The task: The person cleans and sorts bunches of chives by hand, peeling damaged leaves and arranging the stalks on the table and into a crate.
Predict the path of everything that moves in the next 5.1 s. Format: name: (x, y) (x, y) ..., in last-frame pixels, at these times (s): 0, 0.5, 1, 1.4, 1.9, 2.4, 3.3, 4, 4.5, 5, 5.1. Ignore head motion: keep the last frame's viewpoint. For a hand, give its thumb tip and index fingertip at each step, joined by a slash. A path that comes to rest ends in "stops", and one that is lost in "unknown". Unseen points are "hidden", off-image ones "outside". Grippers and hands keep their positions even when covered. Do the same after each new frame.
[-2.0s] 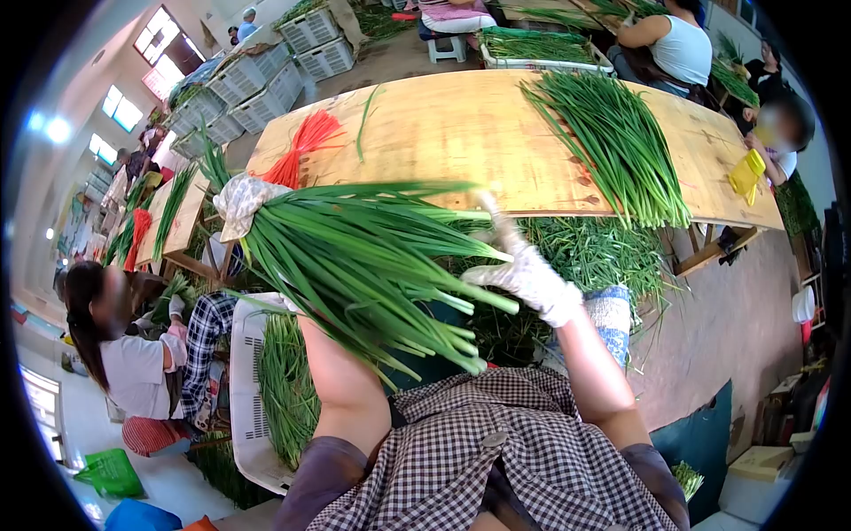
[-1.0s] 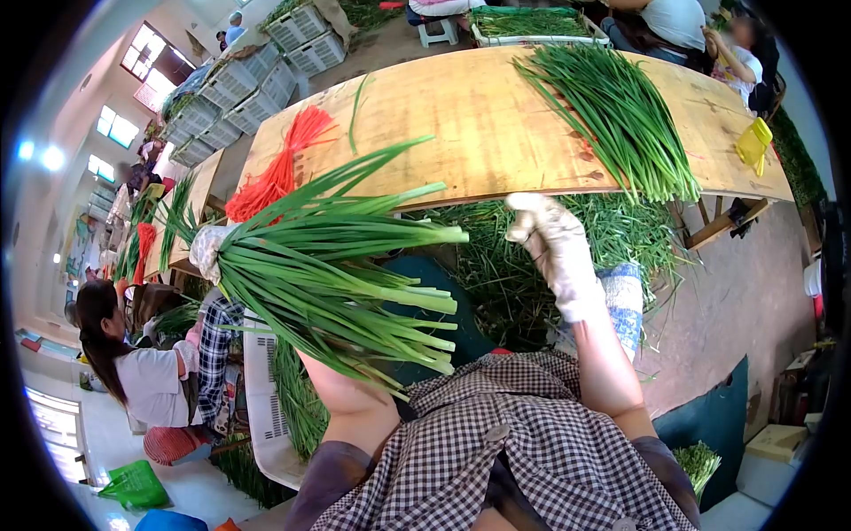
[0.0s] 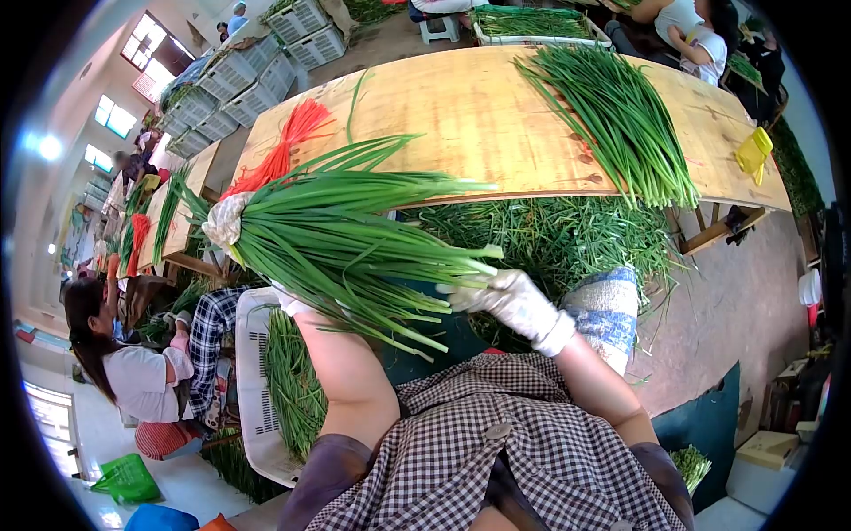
large bunch of green chives: (343, 246) (344, 250) (346, 248) (332, 244) (332, 244) (335, 233) (335, 261) (383, 179) (374, 185) (339, 218) (342, 219)
left hand: (277, 237)/(300, 218) (270, 245)/(296, 221) (246, 237)/(266, 211) (266, 260)/(286, 235) (194, 230)/(215, 242) (186, 225)/(206, 235) (185, 225)/(209, 238) (331, 100)/(333, 105) (265, 126)/(283, 131) (255, 179)/(273, 170) (272, 186)/(292, 172)
right hand: (479, 287)/(459, 284) (439, 301)/(438, 279) (444, 290)/(436, 275) (518, 249)/(512, 245) (549, 242)/(544, 237) (492, 301)/(495, 273) (559, 257)/(565, 178) (411, 344)/(402, 310) (442, 317)/(426, 288) (408, 334)/(401, 307) (431, 328)/(424, 301)

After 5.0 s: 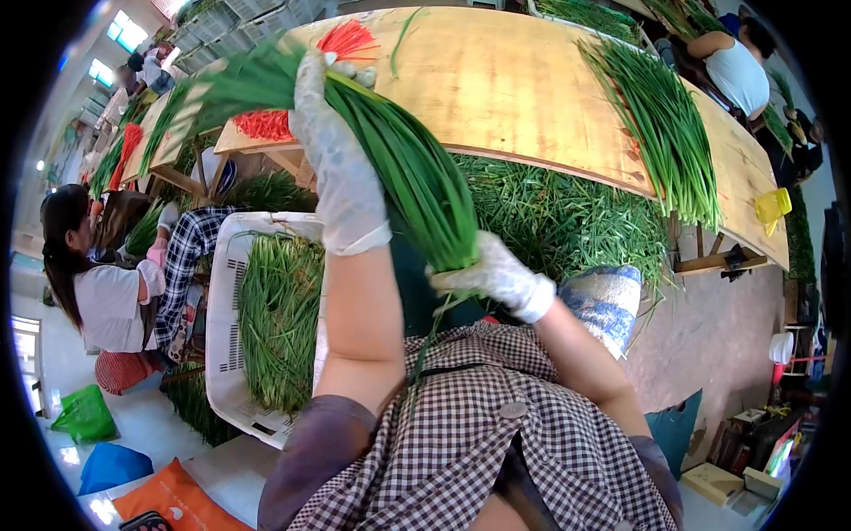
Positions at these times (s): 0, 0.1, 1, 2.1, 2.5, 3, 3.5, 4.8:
large bunch of green chives: (386, 139) (391, 142) hidden (538, 82) stops
small bunch of green chives: hidden hidden hidden (467, 97) (470, 113) (493, 103) (499, 129) (465, 143)
left hand: (310, 65)/(333, 62) (338, 74)/(363, 67) (439, 210)/(457, 211) (457, 131)/(487, 134) (452, 151)/(485, 152) (470, 148)/(500, 156) (471, 161)/(493, 168) (504, 185)/(504, 175)
right hand: (442, 287)/(437, 255) (466, 285)/(462, 253) (798, 195)/(795, 166) (574, 137)/(602, 114) (520, 164)/(519, 163) (492, 188)/(493, 183) (539, 223)/(533, 234) (527, 221)/(534, 211)

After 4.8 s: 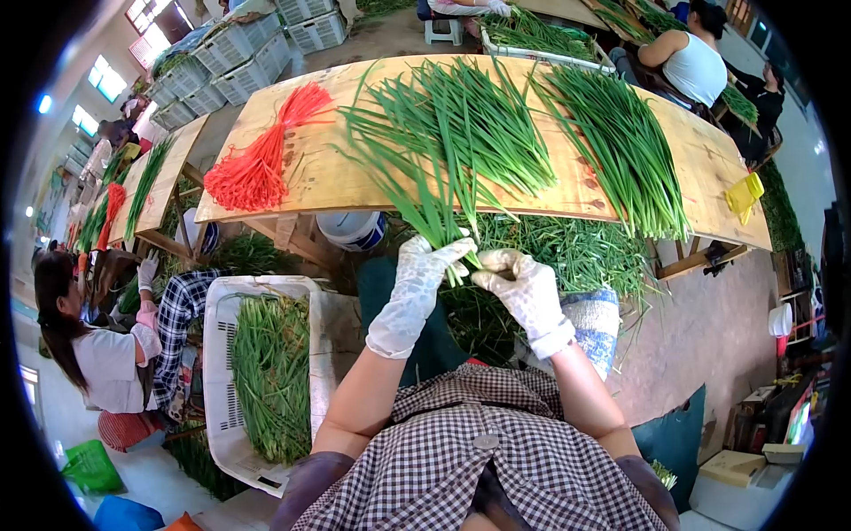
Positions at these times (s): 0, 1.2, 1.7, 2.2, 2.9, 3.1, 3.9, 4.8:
small bunch of green chives: (419, 206) (413, 194) (403, 186) (412, 191) (423, 185) (417, 189) (414, 191) (392, 194)
left hand: (459, 241)/(459, 231) (445, 236)/(454, 235) (438, 214)/(450, 216) (455, 230)/(447, 235) (463, 232)/(469, 236) (458, 242)/(459, 246) (451, 222)/(458, 218) (453, 225)/(444, 218)
right hand: (484, 273)/(491, 261) (467, 276)/(466, 274) (472, 234)/(468, 230) (471, 247)/(467, 243) (489, 268)/(481, 267) (478, 275)/(483, 268) (511, 222)/(518, 222) (485, 258)/(481, 253)

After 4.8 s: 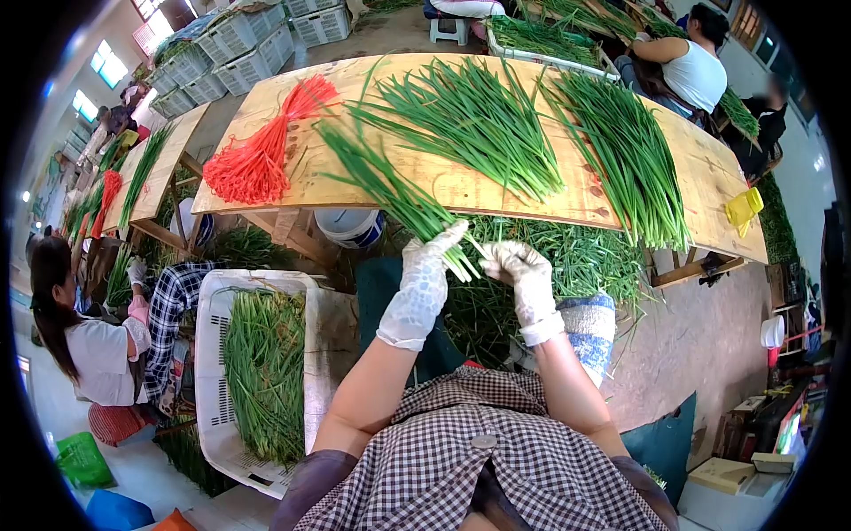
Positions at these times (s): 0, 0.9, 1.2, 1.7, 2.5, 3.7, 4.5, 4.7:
small bunch of green chives: (399, 192) (426, 189) (426, 186) (408, 185) (413, 194) (403, 190) (398, 173) (406, 176)
left hand: (461, 228)/(451, 220) (462, 232)/(459, 225) (469, 231)/(461, 224) (454, 222)/(445, 216) (462, 235)/(451, 230) (443, 221)/(452, 218) (450, 217)/(459, 213) (458, 221)/(466, 219)
right hand: (491, 262)/(487, 257) (504, 254)/(491, 258) (488, 242)/(484, 234) (534, 284)/(537, 280) (483, 260)/(479, 258) (532, 225)/(544, 215) (516, 211)/(522, 216) (539, 173)/(549, 181)

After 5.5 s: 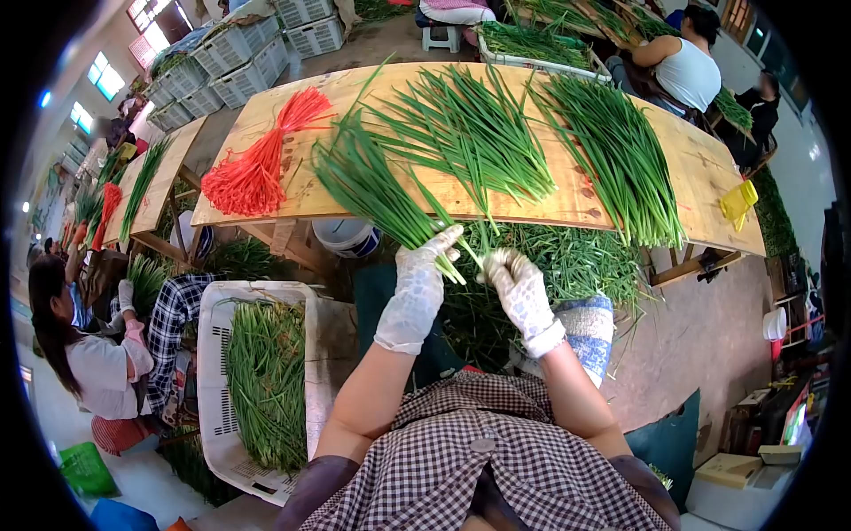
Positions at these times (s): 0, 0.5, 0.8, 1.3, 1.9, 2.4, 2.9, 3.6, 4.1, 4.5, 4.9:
small bunch of green chives: (383, 196) (395, 186) (393, 181) (404, 191) (407, 187) (400, 184) (410, 194) (414, 192) (408, 195) (403, 188) (401, 194)
left hand: (453, 231)/(440, 225) (451, 229)/(452, 225) (444, 224)/(447, 215) (464, 238)/(459, 231) (471, 243)/(457, 233) (442, 215)/(457, 207) (478, 250)/(472, 243) (476, 247)/(459, 240) (473, 250)/(457, 243) (466, 238)/(464, 209) (468, 238)/(461, 231)
right hand: (486, 273)/(484, 270) (483, 241)/(482, 234) (515, 206)/(522, 207) (493, 258)/(483, 260) (492, 249)/(484, 246) (533, 200)/(538, 202) (495, 264)/(493, 260) (495, 264)/(490, 264) (492, 270)/(487, 267) (543, 195)/(554, 198) (492, 269)/(500, 264)

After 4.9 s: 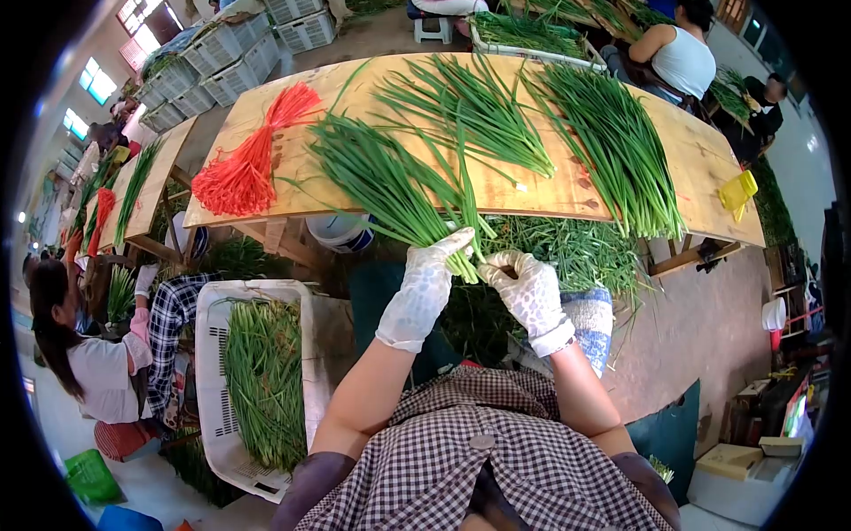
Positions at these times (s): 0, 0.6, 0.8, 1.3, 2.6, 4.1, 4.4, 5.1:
small bunch of green chives: (392, 189) (363, 187) (375, 184) (399, 178) (393, 181) (397, 182) (424, 186) (404, 165)
left hand: (462, 232)/(455, 225) (427, 226)/(429, 219) (442, 223)/(439, 218) (466, 222)/(453, 210) (452, 228)/(453, 220) (476, 227)/(472, 223) (487, 238)/(479, 228) (449, 211)/(458, 209)
right hand: (487, 264)/(495, 258) (526, 289)/(535, 286) (477, 216)/(492, 209) (519, 271)/(517, 269) (494, 257)/(484, 256) (523, 280)/(531, 276) (506, 251)/(511, 243) (545, 171)/(548, 169)

